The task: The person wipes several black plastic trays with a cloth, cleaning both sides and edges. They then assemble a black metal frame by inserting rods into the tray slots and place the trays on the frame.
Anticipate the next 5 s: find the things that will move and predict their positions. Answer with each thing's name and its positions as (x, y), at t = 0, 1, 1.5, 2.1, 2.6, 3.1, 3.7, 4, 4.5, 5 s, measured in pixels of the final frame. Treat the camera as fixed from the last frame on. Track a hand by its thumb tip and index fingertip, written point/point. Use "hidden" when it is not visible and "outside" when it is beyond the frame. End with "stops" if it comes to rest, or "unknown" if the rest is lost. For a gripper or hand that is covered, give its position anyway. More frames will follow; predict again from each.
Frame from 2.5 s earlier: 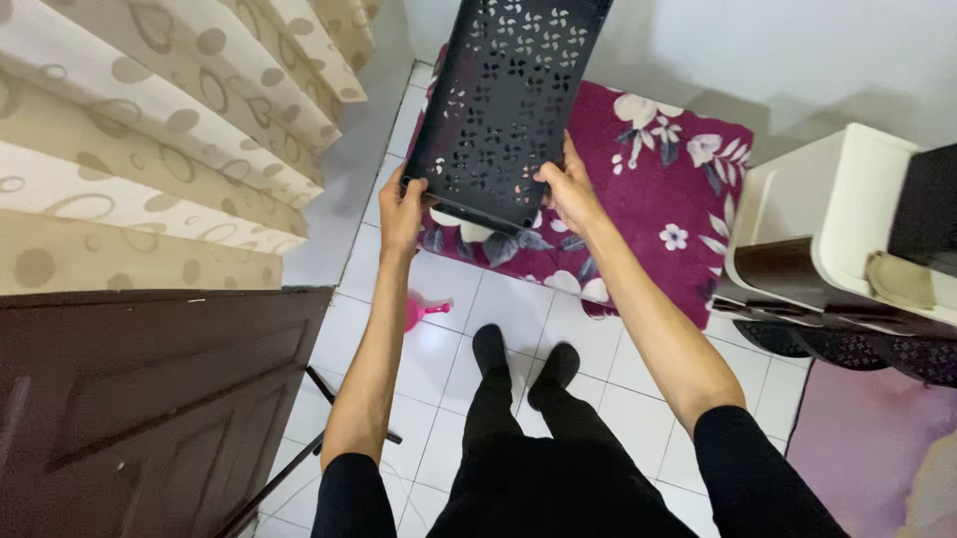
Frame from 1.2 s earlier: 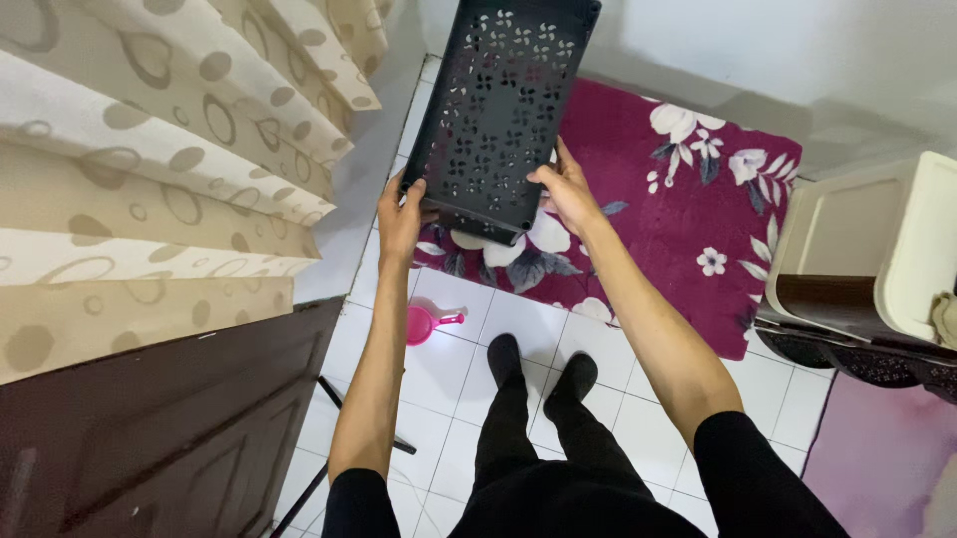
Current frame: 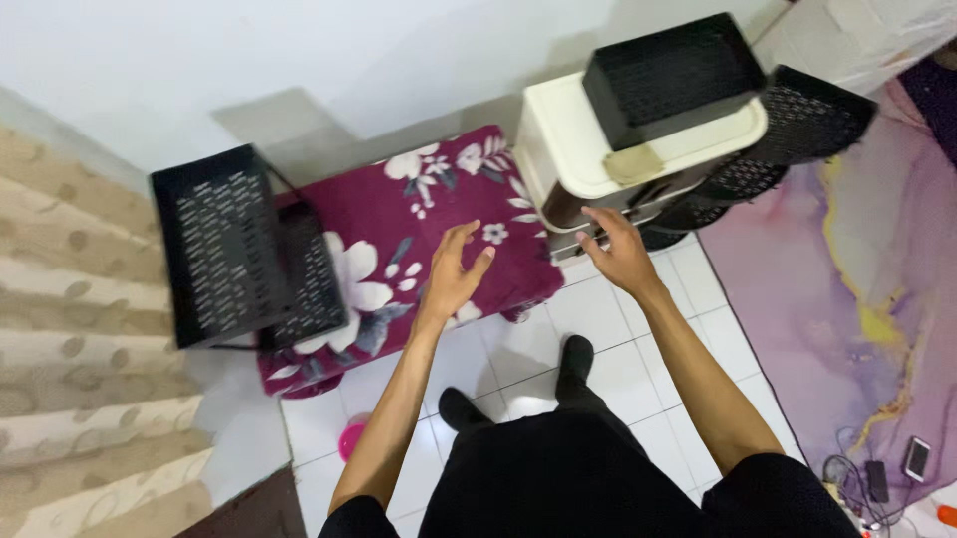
black perforated plastic tray: (673, 75) (591, 138) (596, 142) (535, 148) (464, 166) (451, 187) (476, 218) (489, 224) (563, 190) (539, 197)
pale yellow cloth: (632, 164) (632, 164) (632, 164) (632, 164) (632, 164) (632, 164) (610, 182) (657, 155) (615, 91) (636, 95)
left hand: (492, 252)/(476, 222) (593, 144)/(569, 149) (585, 146)/(572, 132) (509, 147)/(509, 134) (537, 207)/(487, 210) (496, 235)/(460, 208) (517, 252)/(483, 218) (530, 259)/(495, 219) (600, 266)/(568, 201) (561, 276)/(535, 208)
right hand: (579, 236)/(585, 210) (733, 108)/(745, 104) (734, 105)/(738, 109) (686, 117)/(692, 95) (582, 204)/(597, 174) (649, 166)/(648, 167) (623, 183)/(628, 177) (667, 151)/(664, 139) (605, 138)/(595, 99) (647, 132)/(626, 88)

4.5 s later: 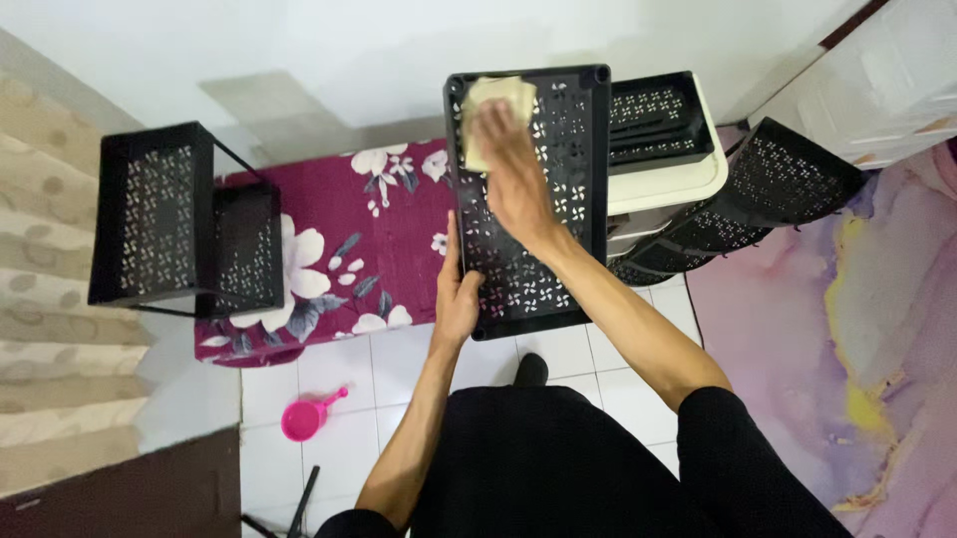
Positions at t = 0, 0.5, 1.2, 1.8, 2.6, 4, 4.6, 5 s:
black perforated plastic tray: (528, 202) (487, 215) (442, 173) (445, 188) (431, 124) (448, 114) (481, 154) (403, 121)
pale yellow cloth: (498, 112) (520, 119) (490, 214) (475, 139) (477, 245) (490, 238) (516, 69) (488, 215)
left hand: (475, 278)/(450, 211) (429, 281)/(409, 212) (408, 261)/(375, 194) (409, 275)/(378, 211) (410, 232)/(366, 171) (409, 215)/(364, 158) (429, 223)/(399, 167) (398, 218)/(348, 169)
right hand: (502, 156)/(477, 117) (543, 157)/(518, 110) (510, 240)/(504, 196) (508, 183)/(488, 130) (496, 245)/(484, 240) (521, 246)/(501, 219) (532, 127)/(515, 73) (497, 253)/(491, 207)

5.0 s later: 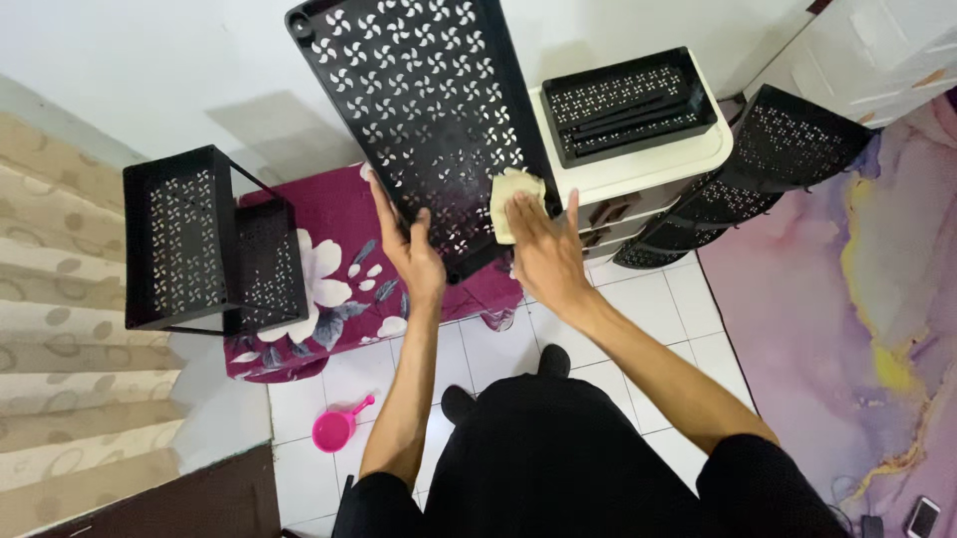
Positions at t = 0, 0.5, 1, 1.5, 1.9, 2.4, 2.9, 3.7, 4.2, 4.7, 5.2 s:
black perforated plastic tray: (425, 117) (478, 142) (499, 183) (499, 166) (486, 148) (540, 192) (508, 192) (502, 154) (515, 164) (565, 170) (572, 176)
pale yellow cloth: (516, 202) (534, 212) (548, 96) (554, 203) (552, 234) (515, 96) (551, 95) (596, 169) (547, 203) (547, 203) (552, 188)
left hand: (427, 214)/(375, 169) (446, 219)/(409, 167) (449, 240)/(426, 183) (453, 230)/(429, 174) (447, 223)/(418, 168) (483, 258)/(458, 192) (461, 259)/(438, 199) (467, 232)/(435, 177) (467, 242)/(441, 188) (523, 221)/(489, 201) (513, 190)/(504, 186)
right hand: (525, 240)/(516, 194) (555, 198)/(540, 179) (554, 134)/(536, 100) (551, 245)/(548, 226) (560, 224)/(547, 205) (498, 138)/(470, 92) (564, 129)/(535, 89) (592, 204)/(581, 163) (575, 187)/(592, 145) (606, 183)/(638, 134) (609, 191)/(643, 133)

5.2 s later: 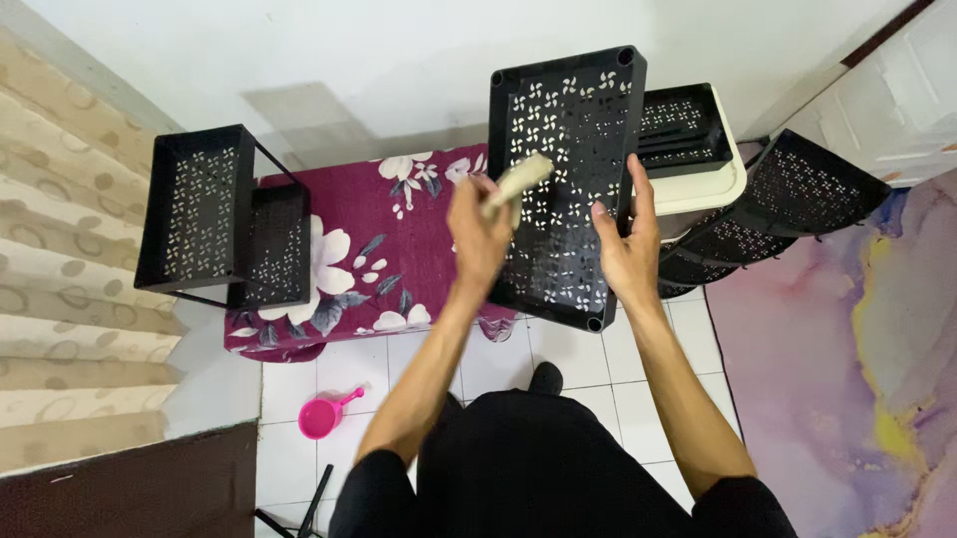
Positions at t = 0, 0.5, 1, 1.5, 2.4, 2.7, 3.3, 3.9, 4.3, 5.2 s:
black perforated plastic tray: (562, 187) (547, 183) (537, 185) (532, 179) (509, 184) (513, 187) (571, 120) (532, 134) (552, 140) (537, 141)
pale yellow cloth: (516, 182) (495, 108) (469, 114) (460, 202) (473, 97) (554, 95) (542, 254) (496, 259) (496, 236) (475, 249)
left hand: (509, 195)/(500, 190) (491, 157)/(512, 118) (477, 157)/(493, 122) (477, 249)/(473, 211) (508, 107)/(472, 73) (569, 137)/(576, 83) (539, 284)/(570, 251) (512, 282)/(515, 269) (485, 250)/(509, 212) (506, 262)/(513, 245)
right hand: (596, 205)/(633, 153) (586, 208)/(617, 153) (579, 210)/(604, 160) (582, 194)/(613, 156) (557, 209)/(583, 164) (570, 204)/(595, 163) (632, 146)/(671, 116) (590, 158)/(620, 122) (600, 166)/(628, 133) (588, 175)/(617, 141)

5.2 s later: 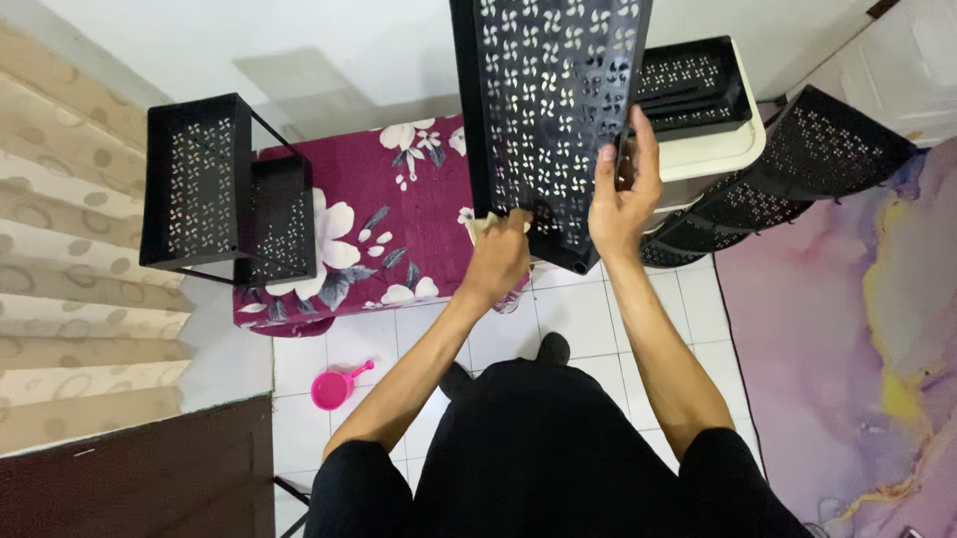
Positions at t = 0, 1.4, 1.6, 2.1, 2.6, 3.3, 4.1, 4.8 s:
black perforated plastic tray: (552, 108) (523, 150) (501, 163) (529, 154) (555, 117) (541, 139) (521, 154) (498, 172)
pale yellow cloth: (490, 229) (477, 51) (499, 27) (576, 130) (551, 245) (504, 170) (554, 257) (552, 222)
left hand: (518, 238)/(525, 220) (477, 95)/(448, 46) (509, 97)/(512, 6) (561, 185)/(599, 129) (540, 275)/(558, 254) (513, 215)/(521, 163) (456, 185)/(435, 156) (442, 177)/(423, 142)
right hand: (607, 144)/(639, 107) (586, 163)/(608, 124) (566, 171)/(584, 132) (599, 161)/(613, 133) (624, 126)/(638, 92) (606, 141)/(628, 106) (589, 146)/(595, 122) (557, 251)/(554, 235)

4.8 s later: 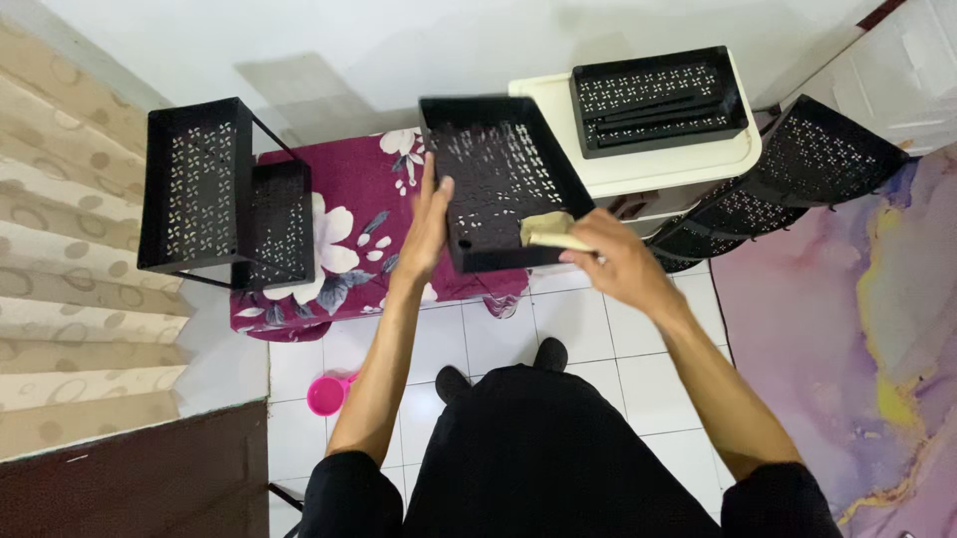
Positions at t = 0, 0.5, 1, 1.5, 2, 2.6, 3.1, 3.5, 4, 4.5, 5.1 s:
black perforated plastic tray: (502, 182) (541, 206) (508, 187) (490, 185) (471, 179) (512, 213) (561, 206) (545, 181) (527, 204) (514, 228) (498, 197)
pale yellow cloth: (555, 232) (666, 79) (529, 175) (640, 114) (578, 186) (600, 184) (559, 175) (512, 185) (684, 121) (529, 162) (542, 224)
left hand: (447, 187)/(428, 153) (481, 209)/(467, 176) (435, 176)/(434, 156) (425, 181)/(417, 158) (393, 202)/(414, 181) (442, 211)/(416, 159) (512, 239)/(478, 220) (492, 241)/(449, 231) (474, 230)/(449, 211) (494, 180)/(502, 196) (456, 155)/(466, 167)
right hand: (560, 260)/(557, 244) (680, 96)/(671, 95) (535, 217)/(521, 179) (627, 148)/(641, 119) (577, 202)/(568, 183) (599, 195)/(595, 181) (549, 199)/(551, 157) (559, 203)/(518, 176) (681, 138)/(681, 123) (523, 205)/(538, 156) (523, 252)/(553, 211)

